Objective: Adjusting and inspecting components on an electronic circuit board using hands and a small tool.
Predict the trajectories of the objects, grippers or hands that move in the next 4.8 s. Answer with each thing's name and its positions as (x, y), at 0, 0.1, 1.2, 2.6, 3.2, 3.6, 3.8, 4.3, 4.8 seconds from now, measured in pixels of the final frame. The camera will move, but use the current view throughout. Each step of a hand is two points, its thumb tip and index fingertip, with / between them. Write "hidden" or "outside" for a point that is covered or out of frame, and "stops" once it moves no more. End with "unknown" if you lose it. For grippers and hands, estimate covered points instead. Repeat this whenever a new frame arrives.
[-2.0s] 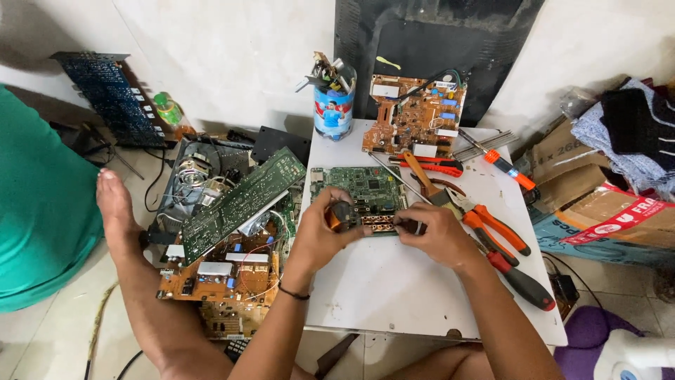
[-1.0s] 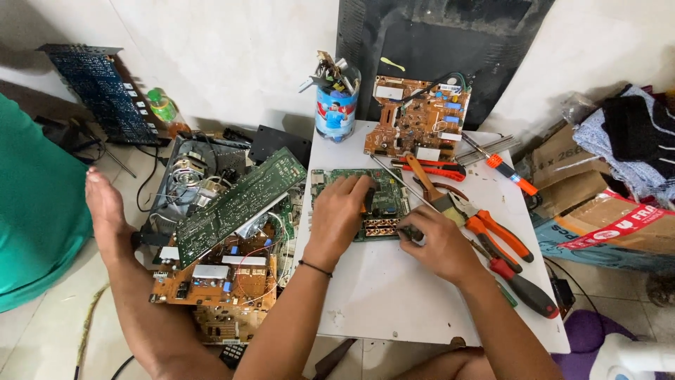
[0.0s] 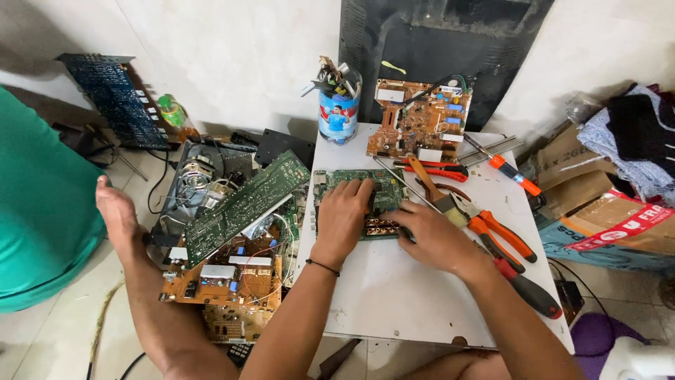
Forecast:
curled orange and black strip: hidden hidden (355, 224) (342, 231) (343, 222) (336, 214) (339, 224) (341, 232) (348, 231)
left hand: (365, 202)/(371, 186) (366, 202)/(371, 185) (356, 231)/(367, 212) (341, 244)/(338, 233) (334, 233)/(335, 214) (329, 227)/(331, 212) (336, 237)/(337, 220) (336, 240)/(333, 228) (341, 236)/(338, 230)
right hand: (402, 234)/(384, 221) (400, 232)/(383, 216) (384, 233)/(382, 219) (387, 233)/(379, 230) (387, 232)/(376, 230) (386, 232)/(373, 227) (386, 231)/(373, 228) (386, 234)/(373, 232) (382, 234)/(374, 233)

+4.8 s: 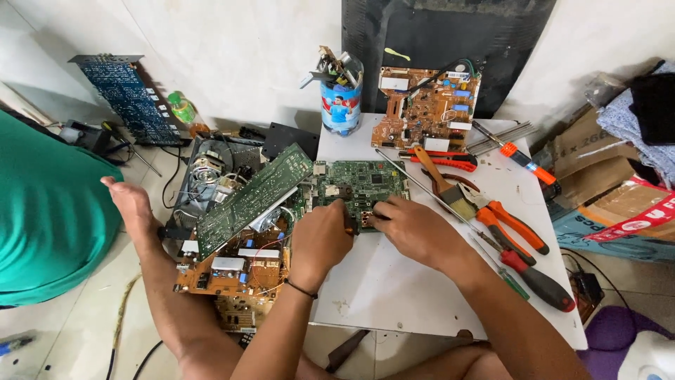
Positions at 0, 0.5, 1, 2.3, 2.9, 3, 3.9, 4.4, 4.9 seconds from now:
curled orange and black strip: (349, 224) (351, 206) (348, 204) (369, 205) (376, 199) (376, 198) (374, 194) (373, 192) (378, 200)
small dark hand tool: hidden hidden hidden hidden (386, 199) (388, 200) (395, 197) (394, 195) (401, 198)
left hand: (342, 228)/(339, 222) (345, 214)/(345, 201) (342, 208)/(344, 199) (361, 205)/(374, 170) (368, 201)/(384, 155) (366, 198)/(383, 151) (365, 229)/(367, 224) (364, 226)/(358, 223) (363, 229)/(365, 224)
right hand: (383, 226)/(376, 225) (379, 229)/(376, 228) (383, 228)/(376, 227) (370, 220)/(373, 195) (380, 207)/(379, 190) (382, 210)/(381, 190) (382, 200)/(390, 192) (377, 197)/(388, 191) (389, 209)/(401, 202)

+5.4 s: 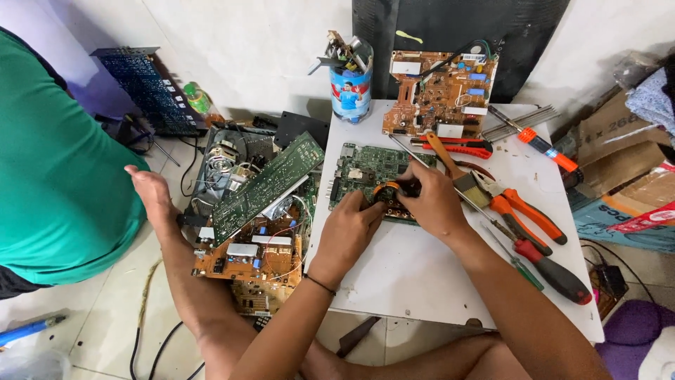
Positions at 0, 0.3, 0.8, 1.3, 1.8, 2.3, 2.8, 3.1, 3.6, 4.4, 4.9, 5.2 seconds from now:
curled orange and black strip: (386, 191) (391, 188) (391, 188) (397, 180) (422, 197) (424, 203) hidden hidden hidden hidden hidden hidden
small dark hand tool: (410, 187) (414, 185) (416, 185) (414, 184) (443, 186) (431, 177) (424, 195) (419, 190) (423, 197) (412, 226) (412, 223) (413, 233)
right hand: (397, 192)/(404, 182) (399, 189)/(410, 182) (395, 188)/(406, 182) (402, 188)/(402, 172) (429, 186)/(427, 174) (412, 186)/(408, 174) (423, 204)/(419, 195) (410, 193)/(408, 187) (406, 198)/(414, 198) (406, 220)/(401, 214) (405, 221)/(400, 212) (406, 231)/(407, 222)

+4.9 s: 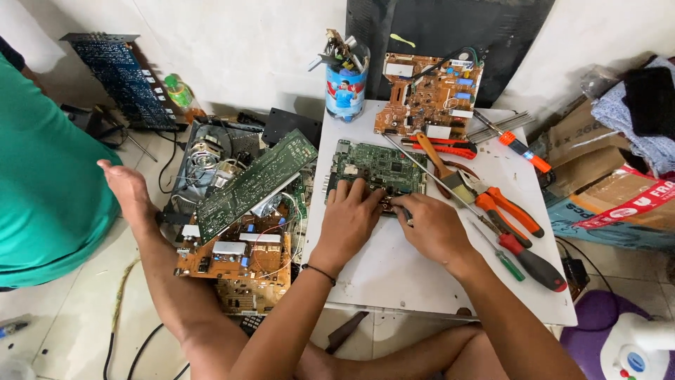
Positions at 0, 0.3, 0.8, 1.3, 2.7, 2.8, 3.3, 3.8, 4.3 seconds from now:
small dark hand tool: (406, 215) (407, 224) (409, 226) (411, 229) (417, 229) (420, 230) (425, 231) stops
left hand: (381, 205)/(381, 195) (383, 208)/(381, 195) (384, 211)/(381, 206) (384, 210)/(383, 204) (394, 208)/(387, 199) (394, 207)/(386, 201) (392, 206)/(386, 200) (387, 222)/(389, 199) (387, 222)/(389, 200)
right hand: (400, 213)/(395, 204) (400, 222)/(400, 215) (401, 223)/(401, 217) (405, 228)/(403, 221) (404, 233)/(404, 232) (409, 232)/(406, 226) (410, 233)/(407, 224) stops

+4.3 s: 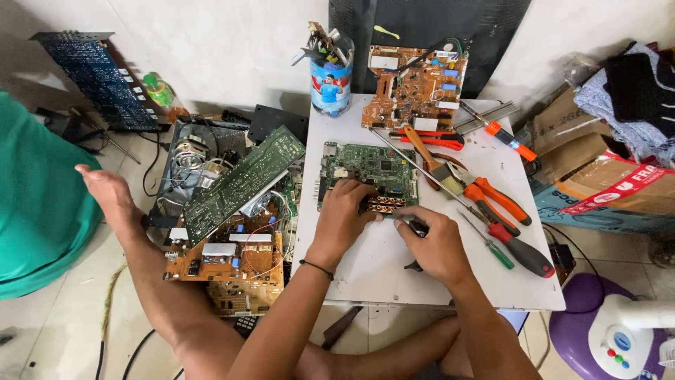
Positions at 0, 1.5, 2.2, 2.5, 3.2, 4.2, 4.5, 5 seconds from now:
small dark hand tool: (417, 225) (397, 231) (387, 214) (376, 207) (369, 206) (420, 181) (432, 198) (432, 192)
left hand: (376, 217)/(377, 195) (386, 218)/(380, 194) (382, 224)/(373, 200) (380, 223)/(373, 194) (374, 219)/(365, 183) (386, 215)/(389, 203) stops
right hand: (401, 226)/(397, 216) (385, 232)/(391, 227) (378, 221)/(383, 216) (381, 208)/(386, 203) (363, 209)/(346, 193) (409, 186)/(412, 182) (420, 204)/(424, 201) (416, 200)/(421, 196)

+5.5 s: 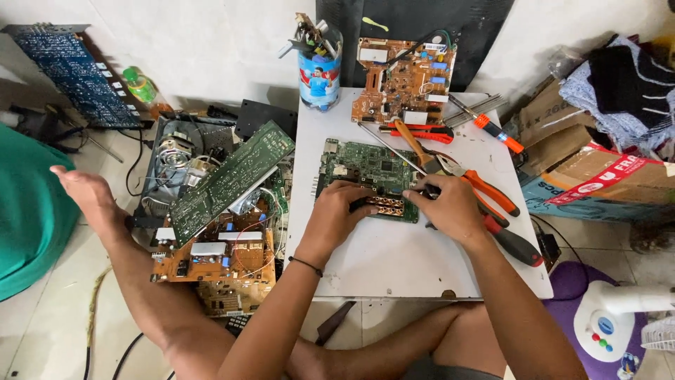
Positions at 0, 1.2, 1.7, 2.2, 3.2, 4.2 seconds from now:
curled orange and black strip: (430, 225) (426, 252) (405, 256) (387, 252) (422, 224) (390, 258)
small dark hand tool: (430, 191) (426, 215) (422, 226) (412, 238) (427, 192) (408, 232)
right hand: (411, 197)/(417, 193) (414, 220)/(411, 216) (405, 229)/(405, 219) (392, 241)/(400, 219) (418, 197)/(424, 195) (389, 234)/(389, 230)

